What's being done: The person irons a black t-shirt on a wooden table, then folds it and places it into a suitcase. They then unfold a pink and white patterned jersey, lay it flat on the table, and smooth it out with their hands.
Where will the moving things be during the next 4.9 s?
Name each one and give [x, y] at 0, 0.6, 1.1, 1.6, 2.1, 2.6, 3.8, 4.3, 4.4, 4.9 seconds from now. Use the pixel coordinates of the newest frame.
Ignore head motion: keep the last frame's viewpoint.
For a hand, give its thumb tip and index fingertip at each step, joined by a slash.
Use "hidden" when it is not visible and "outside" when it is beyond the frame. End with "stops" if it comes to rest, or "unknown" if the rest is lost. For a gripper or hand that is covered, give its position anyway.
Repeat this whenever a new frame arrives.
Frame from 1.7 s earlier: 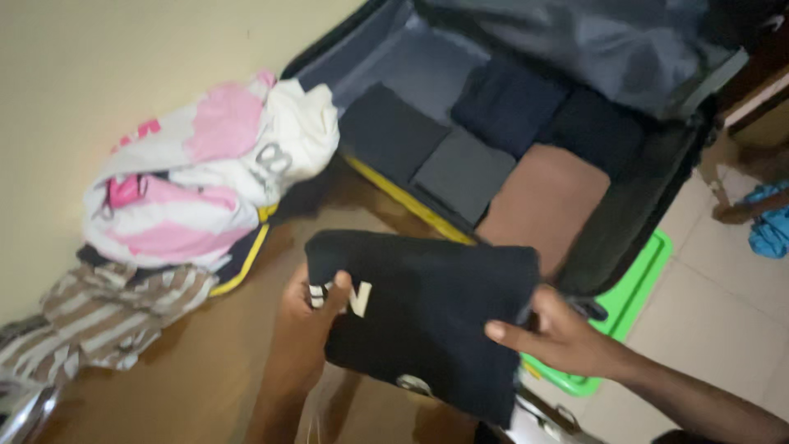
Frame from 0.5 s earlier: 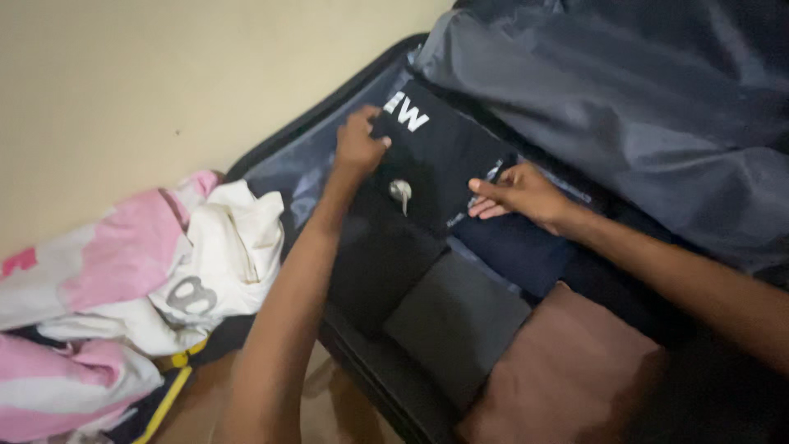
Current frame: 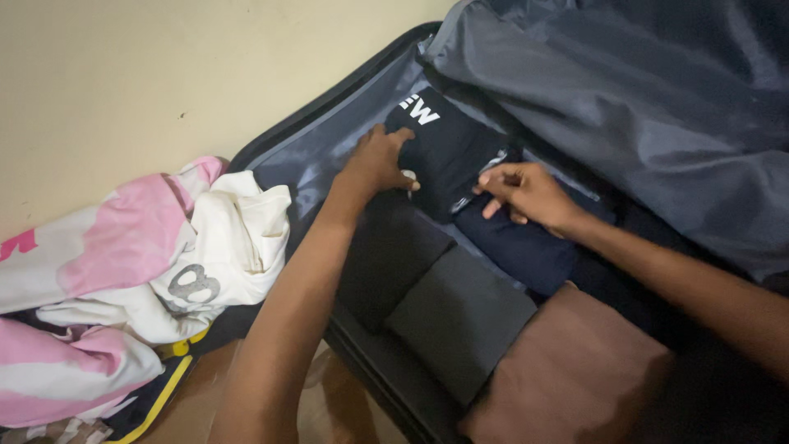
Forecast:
folded black t-shirt with white lettering: [444, 152] [447, 147] [451, 145] [445, 138] [440, 137] [427, 146] stops
left hand: [414, 190]/[413, 132] [404, 184]/[410, 135] [403, 177]/[408, 125] [400, 177]/[396, 145] [433, 222]/[434, 175] [394, 293]/[387, 254] [415, 304]/[403, 282] [409, 296]/[391, 273] [404, 293]/[388, 275] [398, 291]/[382, 264]
right hand: [487, 181]/[480, 186] [478, 200]/[469, 168] [477, 226]/[447, 208] [463, 229]/[442, 208] [459, 232]/[439, 205] [457, 232]/[437, 206] [457, 308]/[433, 258] [441, 316]/[409, 279] [435, 311]/[406, 275] [432, 308]/[400, 272]

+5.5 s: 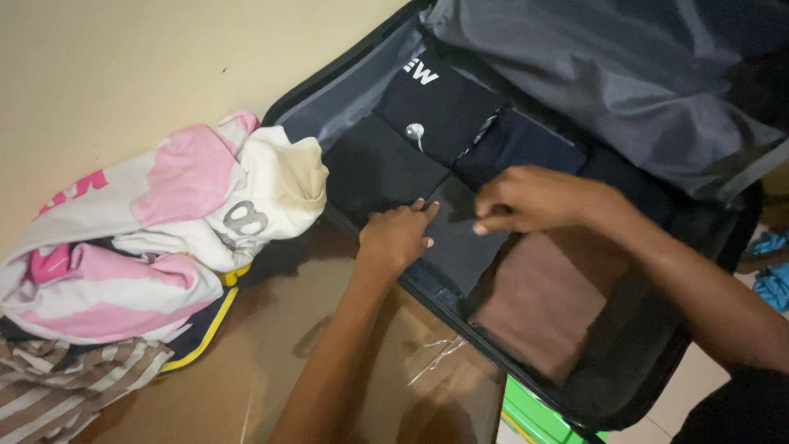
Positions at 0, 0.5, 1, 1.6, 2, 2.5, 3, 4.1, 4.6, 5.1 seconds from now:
pink and white jersey: [129, 241] [129, 241] [129, 241] [129, 241] [129, 241] [129, 241] [129, 241] [182, 310] [265, 381] [322, 437]
left hand: [426, 245]/[431, 206] [430, 247]/[437, 207] [429, 249]/[435, 210] [443, 228]/[430, 226] [379, 323]/[384, 299] outside/[177, 434] outside [144, 441]/[212, 400] outside/[194, 409] outside
right hand: [482, 239]/[482, 230] [518, 306]/[489, 285] [503, 304]/[481, 283] [501, 310]/[486, 291] [507, 290]/[491, 275] [480, 359]/[471, 321] [255, 359]/[270, 294] outside outside outside

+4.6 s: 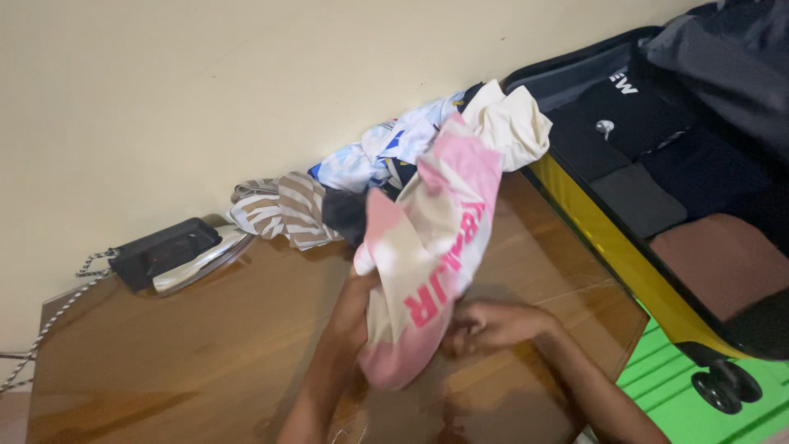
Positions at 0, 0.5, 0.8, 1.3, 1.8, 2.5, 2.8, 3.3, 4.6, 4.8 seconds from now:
pink and white jersey: [425, 259] [458, 318] [434, 381] [422, 395] [412, 385] stops
cream white t-shirt: [509, 126] [509, 126] [509, 126] [509, 126] [474, 171] [426, 158] [414, 161] [410, 157] [376, 140] [376, 140]
dark grey garment: [349, 213] [349, 213] [349, 213] [349, 213] [345, 225] [276, 161] [272, 170] [277, 165] [290, 192] [290, 192]
brown and white striped garment: [284, 208] [284, 208] [284, 208] [284, 208] [265, 217] [245, 222] stops
left hand: [386, 264]/[397, 241] [434, 327]/[434, 315] [416, 318]/[415, 291] [417, 329]/[417, 311] [330, 241]/[291, 208] [307, 197]/[294, 176] [290, 212]/[292, 223] [364, 202]/[352, 152] [367, 246]/[353, 200] [384, 356]/[390, 336]
right hand: [459, 351]/[440, 336] [499, 371]/[474, 352] [507, 443]/[496, 427] [454, 336]/[433, 322] [409, 253]/[404, 215] [357, 177]/[329, 148] [345, 204]/[327, 157] [422, 206]/[438, 134] [421, 225]/[401, 190] [464, 332]/[443, 312]

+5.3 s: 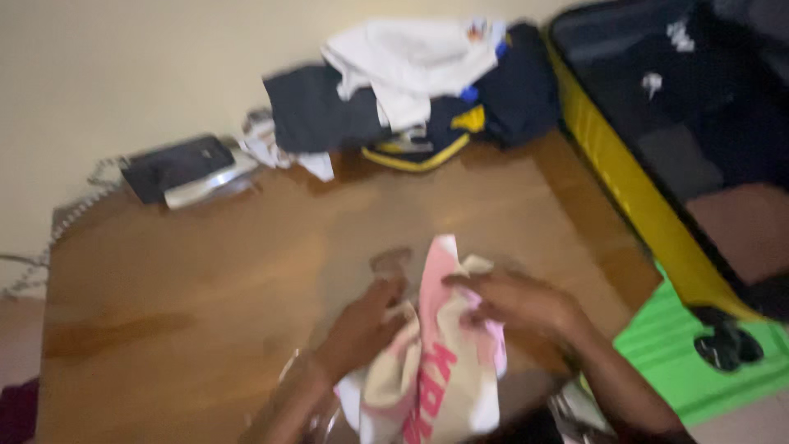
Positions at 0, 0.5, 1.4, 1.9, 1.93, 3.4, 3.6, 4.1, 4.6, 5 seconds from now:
pink and white jersey: [429, 358] [422, 317] [431, 298] [418, 294] [417, 295] [384, 366] [393, 350] [387, 347] [391, 357] [395, 353]
left hand: [407, 321]/[406, 288] [318, 263]/[323, 258] [411, 393]/[407, 362] [369, 335]/[375, 322] [363, 329]/[369, 317] [298, 353]/[312, 323] [292, 315]/[300, 298] [338, 331]/[333, 314] [295, 292]/[300, 293] [346, 346]/[345, 315]
right hand: [462, 322]/[444, 282] [504, 214]/[508, 203] [507, 297]/[506, 306] [474, 346]/[460, 299] [470, 346]/[457, 297] [472, 288]/[460, 292] [450, 249]/[453, 243] [436, 307]/[421, 283] [449, 263]/[463, 278] [440, 259]/[440, 240]

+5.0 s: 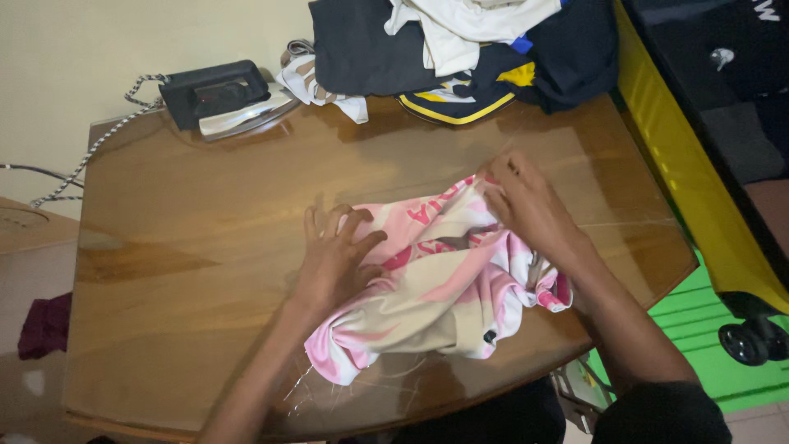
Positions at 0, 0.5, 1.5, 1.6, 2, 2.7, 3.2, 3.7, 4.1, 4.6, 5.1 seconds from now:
pink and white jersey: [432, 277] [414, 279] [408, 280] [413, 272] [419, 271] [412, 288] [428, 347] [425, 333] [422, 292] [412, 270] [423, 276]
left hand: [377, 269]/[379, 238] [317, 195]/[327, 206] [318, 212]/[330, 213] [318, 218]/[324, 221] [279, 233]/[284, 218] [248, 290]/[269, 247] [312, 337]/[338, 301] [286, 270]/[292, 268] [285, 202]/[267, 215] [257, 191]/[255, 194] [226, 244]/[203, 230]
right hand: [486, 191]/[489, 171] [469, 207]/[460, 195] [500, 242]/[471, 192] [521, 203]/[519, 176] [539, 187]/[532, 178] [566, 228]/[536, 208] [538, 300]/[513, 280] [529, 216]/[517, 202] [500, 157]/[504, 151] [495, 124]/[498, 122] [360, 201]/[351, 175]

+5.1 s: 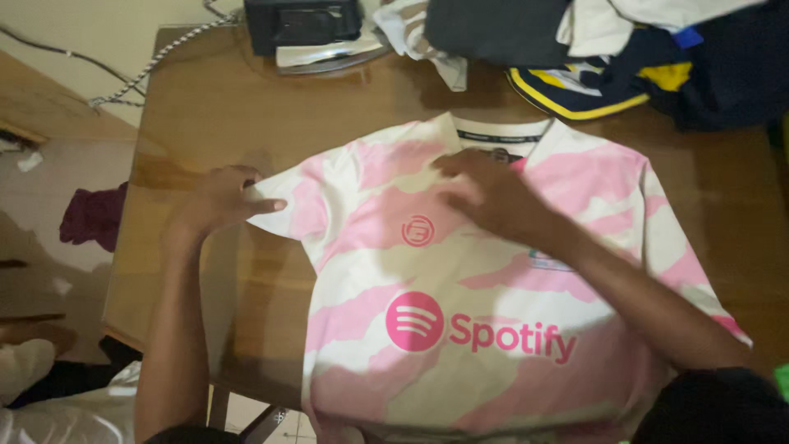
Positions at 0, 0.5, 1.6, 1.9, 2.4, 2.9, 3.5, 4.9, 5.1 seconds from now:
pink and white jersey: [481, 284] [473, 277] [477, 278] [486, 266] [486, 266] [493, 245] [488, 258] stops
left hand: [282, 208]/[260, 186] [273, 176]/[272, 166] [248, 211]/[243, 202] [354, 208]/[337, 161] [617, 233]/[612, 232] [662, 191]/[676, 164] [663, 184]/[683, 152] [418, 190]/[405, 143] [432, 173]/[419, 130]
right hand: [443, 200]/[439, 167] [348, 202]/[345, 179] [315, 216]/[297, 180] [387, 225]/[375, 176] [649, 307]/[662, 259] outside [765, 241]/outside [686, 217]/[686, 178] [609, 145]/[603, 117]

